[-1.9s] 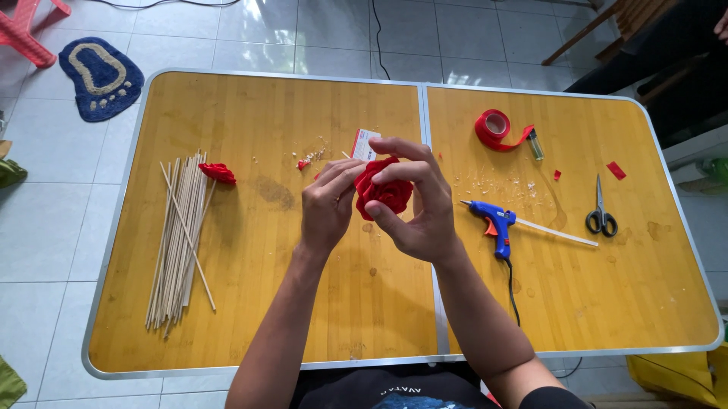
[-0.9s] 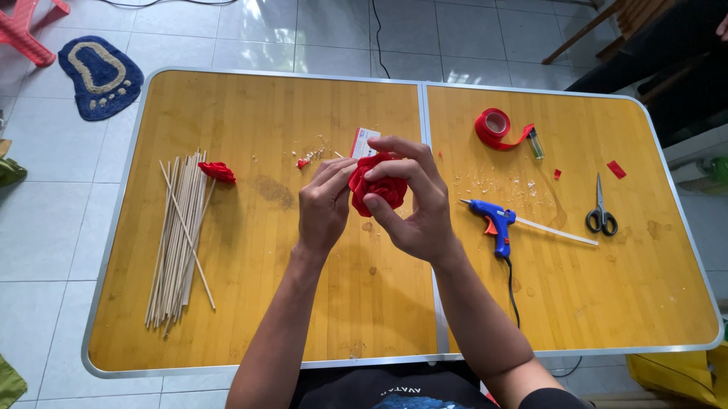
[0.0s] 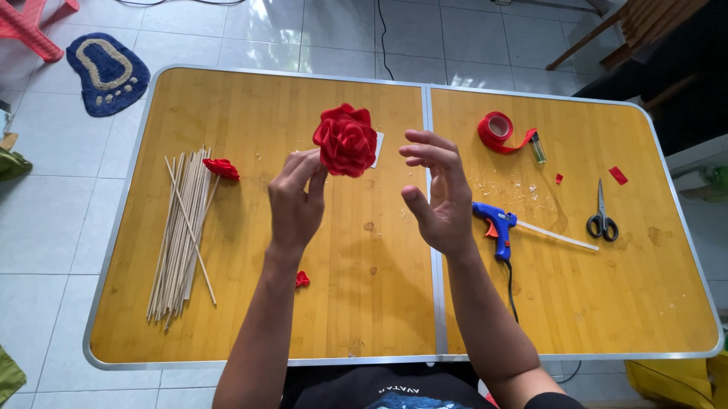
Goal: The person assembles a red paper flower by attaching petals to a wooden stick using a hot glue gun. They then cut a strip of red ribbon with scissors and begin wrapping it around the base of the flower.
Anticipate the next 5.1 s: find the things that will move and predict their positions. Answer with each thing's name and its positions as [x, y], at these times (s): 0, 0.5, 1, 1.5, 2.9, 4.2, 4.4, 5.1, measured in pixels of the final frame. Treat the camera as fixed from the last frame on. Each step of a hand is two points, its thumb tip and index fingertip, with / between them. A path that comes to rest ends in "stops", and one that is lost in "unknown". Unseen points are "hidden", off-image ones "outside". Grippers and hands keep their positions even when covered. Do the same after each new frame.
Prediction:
red ribbon rose on a wooden stick: [345, 142] [272, 150] [236, 168] [250, 165] stops
small red ribbon petal: hidden [290, 282] [290, 282] [290, 282] [292, 279] [306, 234] [306, 235] [379, 214]
small red ribbon petal: [303, 279] [303, 279] [303, 279] [303, 279] [303, 279] [304, 263] [316, 259] [397, 209]
left hand: [322, 163]/[335, 160] [246, 186]/[255, 177] [218, 224]/[223, 216] [236, 216]/[238, 212] [304, 290]/[301, 273] [306, 235]/[305, 234] [304, 232]/[306, 237] [378, 207]/[377, 203]
right hand: [405, 190]/[411, 146] [403, 198]/[404, 181] [407, 232]/[404, 219] [405, 241]/[403, 231] [406, 243]/[403, 237] [311, 282]/[311, 267] [321, 259]/[324, 258] [396, 216]/[403, 201]

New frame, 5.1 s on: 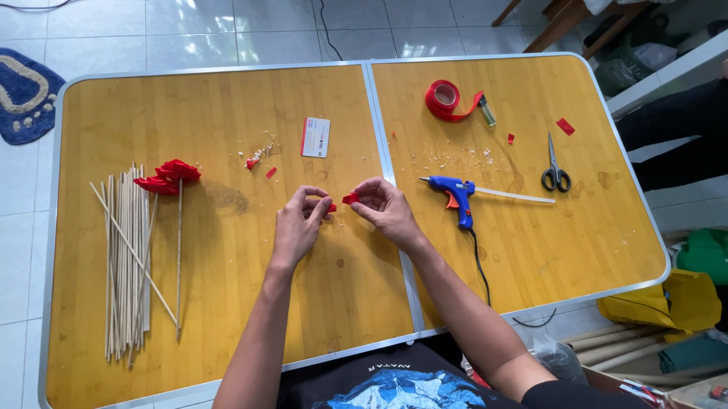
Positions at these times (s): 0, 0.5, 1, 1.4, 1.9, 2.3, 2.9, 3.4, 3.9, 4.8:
small red ribbon petal: [331, 208] [328, 202] [328, 211] [328, 216] [324, 218] [323, 217] [271, 209] [266, 202] stops
small red ribbon petal: [350, 199] [342, 203] [333, 210] [330, 214] [326, 216] [325, 216] [272, 208] [267, 203] stops
roll of red ribbon: [442, 98] [442, 98] [442, 98] [442, 98] [442, 98] [442, 98] [442, 98] [442, 98] [444, 98] [358, 180]
left hand: [330, 200]/[328, 197] [330, 204]/[324, 194] [329, 205]/[327, 201] [322, 213]/[322, 212] [321, 215]/[322, 213] [322, 216]/[323, 211] [267, 210]/[270, 208] [257, 201]/[249, 189] [280, 222]/[277, 215] [371, 180]/[360, 173]
right hand: [350, 206]/[355, 189] [345, 205]/[349, 189] [336, 215]/[341, 193] [334, 216]/[338, 197] [329, 216]/[331, 197] [324, 216]/[327, 200] [352, 206]/[352, 201] [455, 147]/[460, 141] [440, 116]/[449, 102] [368, 201]/[367, 188]

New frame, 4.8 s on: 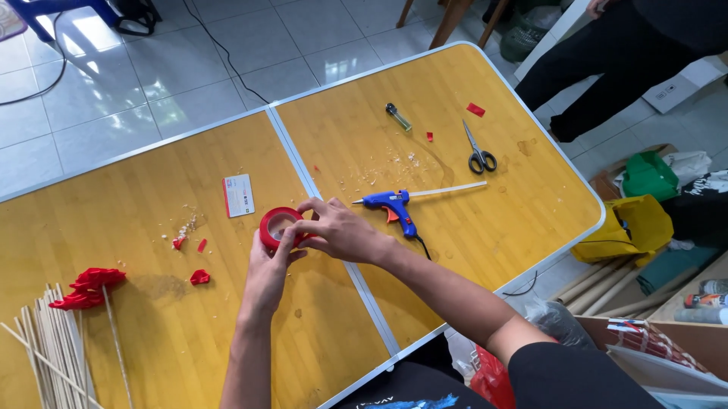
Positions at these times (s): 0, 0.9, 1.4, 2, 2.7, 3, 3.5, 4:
roll of red ribbon: [281, 228] [283, 242] [281, 240] [285, 240] [291, 241] stops
left hand: [290, 226]/[282, 221] [290, 247]/[285, 231] [289, 247]/[281, 229] [298, 254]/[283, 232] [302, 257]/[288, 234] [301, 256]/[287, 230] [300, 254]/[285, 224] [300, 250]/[285, 218]
right hand: [299, 244]/[294, 232] [325, 220]/[324, 214] [334, 211]/[332, 206] [339, 199]/[335, 198] [339, 194]/[337, 193] [338, 191]/[337, 190] stops

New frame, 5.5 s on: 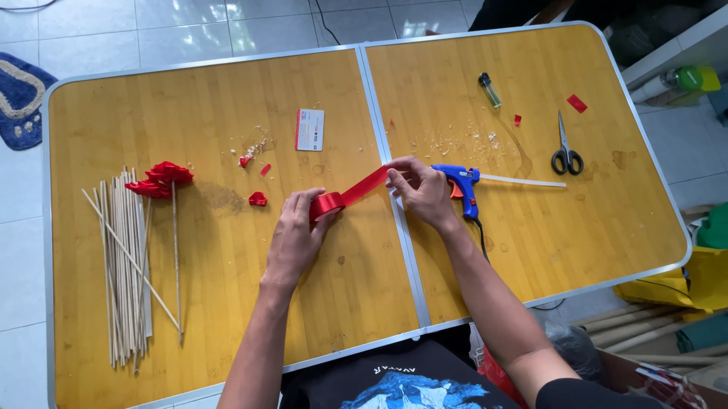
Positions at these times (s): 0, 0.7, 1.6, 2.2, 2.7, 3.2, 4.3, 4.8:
roll of red ribbon: [325, 208] [307, 223] [297, 235] [291, 242] stops
white card with red stripe: [309, 130] [309, 130] [309, 130] [315, 142] [343, 154] [364, 177] [362, 197] [362, 197]
black-handled scissors: [564, 149] [564, 149] [564, 149] [564, 149] [564, 149] [564, 149] [564, 153] [493, 144]
left hand: [333, 217]/[324, 190] [319, 237]/[302, 212] [305, 195]/[299, 188] [304, 193]/[298, 190] [313, 182]/[303, 175] [323, 178]/[305, 174] [314, 169]/[315, 171] [313, 171]/[316, 172]
right hand: [389, 172]/[385, 169] [373, 172]/[374, 164] [288, 185]/[281, 172] [317, 159]/[316, 143] [334, 160]/[342, 143] [353, 183]/[362, 160] [562, 166]/[582, 152] [488, 166]/[490, 142]

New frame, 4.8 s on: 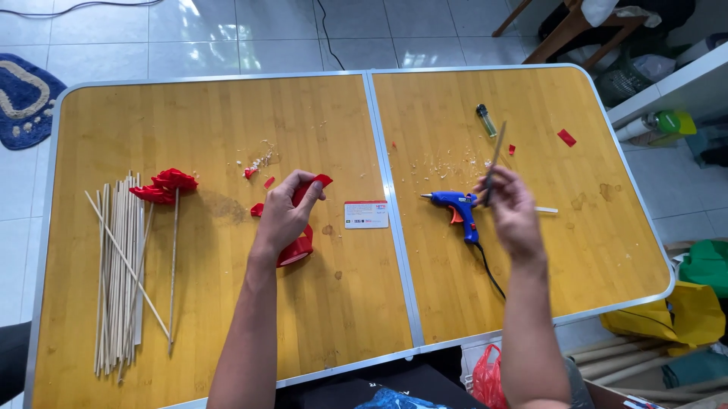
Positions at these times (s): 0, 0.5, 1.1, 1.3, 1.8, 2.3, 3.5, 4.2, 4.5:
black-handled scissors: [491, 170] [351, 211] [341, 210] stops
left hand: [321, 186]/[323, 187] [329, 190]/[329, 192] [328, 192]/[330, 191] [329, 192]/[330, 192] [330, 192]/[331, 190] [328, 193]/[329, 192] [332, 195]/[331, 194] [331, 200]/[332, 198] [333, 200]/[334, 200]
right hand: [487, 191]/[490, 169] [342, 238]/[353, 203] [338, 233]/[343, 207] [337, 233]/[342, 208] [337, 233]/[341, 210] [337, 233]/[341, 213] stops

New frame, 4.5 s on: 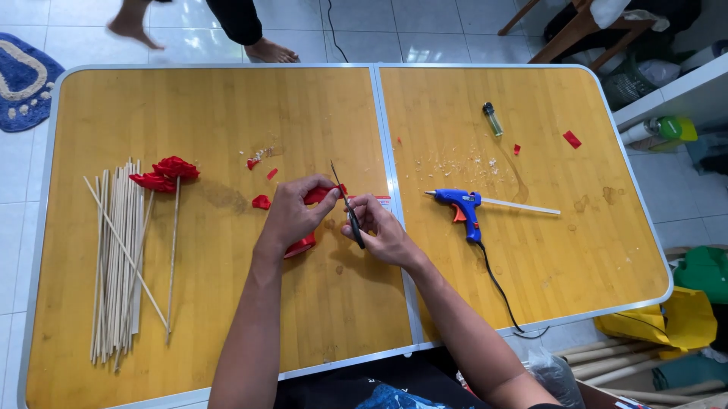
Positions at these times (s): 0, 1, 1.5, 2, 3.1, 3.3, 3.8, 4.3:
black-handled scissors: [348, 207] [349, 207] [442, 171] [480, 180] [351, 222] stops
right hand: [342, 231]/[346, 211] [343, 233]/[346, 210] [425, 188]/[437, 171] [465, 191]/[469, 176] [340, 243]/[345, 220] stops

